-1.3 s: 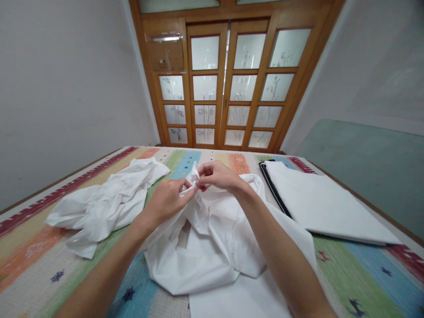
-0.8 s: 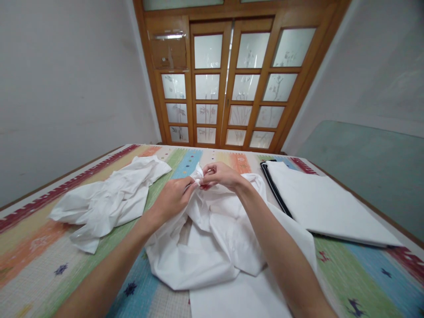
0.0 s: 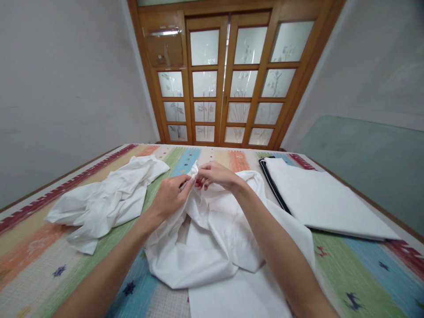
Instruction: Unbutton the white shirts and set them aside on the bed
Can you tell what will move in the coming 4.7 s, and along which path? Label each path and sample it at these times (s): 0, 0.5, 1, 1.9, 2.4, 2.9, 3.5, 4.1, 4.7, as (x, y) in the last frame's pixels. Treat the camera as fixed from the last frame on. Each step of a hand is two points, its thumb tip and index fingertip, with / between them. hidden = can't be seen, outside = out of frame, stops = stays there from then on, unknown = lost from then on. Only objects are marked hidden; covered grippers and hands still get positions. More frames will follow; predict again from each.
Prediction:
white button-up shirt: (215, 231) (215, 231) (215, 230) (213, 231) (213, 230) (213, 230) (213, 231) (210, 218) (199, 223)
left hand: (194, 181)/(195, 185) (196, 179)/(200, 184) (195, 179)/(197, 181) (193, 177)/(196, 180) (192, 178)/(197, 180) (191, 177)/(196, 181) (195, 181)/(198, 184) (170, 173)/(166, 182) (155, 157)/(157, 162)
right hand: (196, 178)/(197, 182) (195, 179)/(198, 183) (193, 180)/(199, 182) (190, 178)/(195, 179) (191, 178)/(194, 183) (191, 177)/(193, 182) (198, 174)/(199, 177) (223, 150)/(224, 160) (203, 169)/(209, 177)

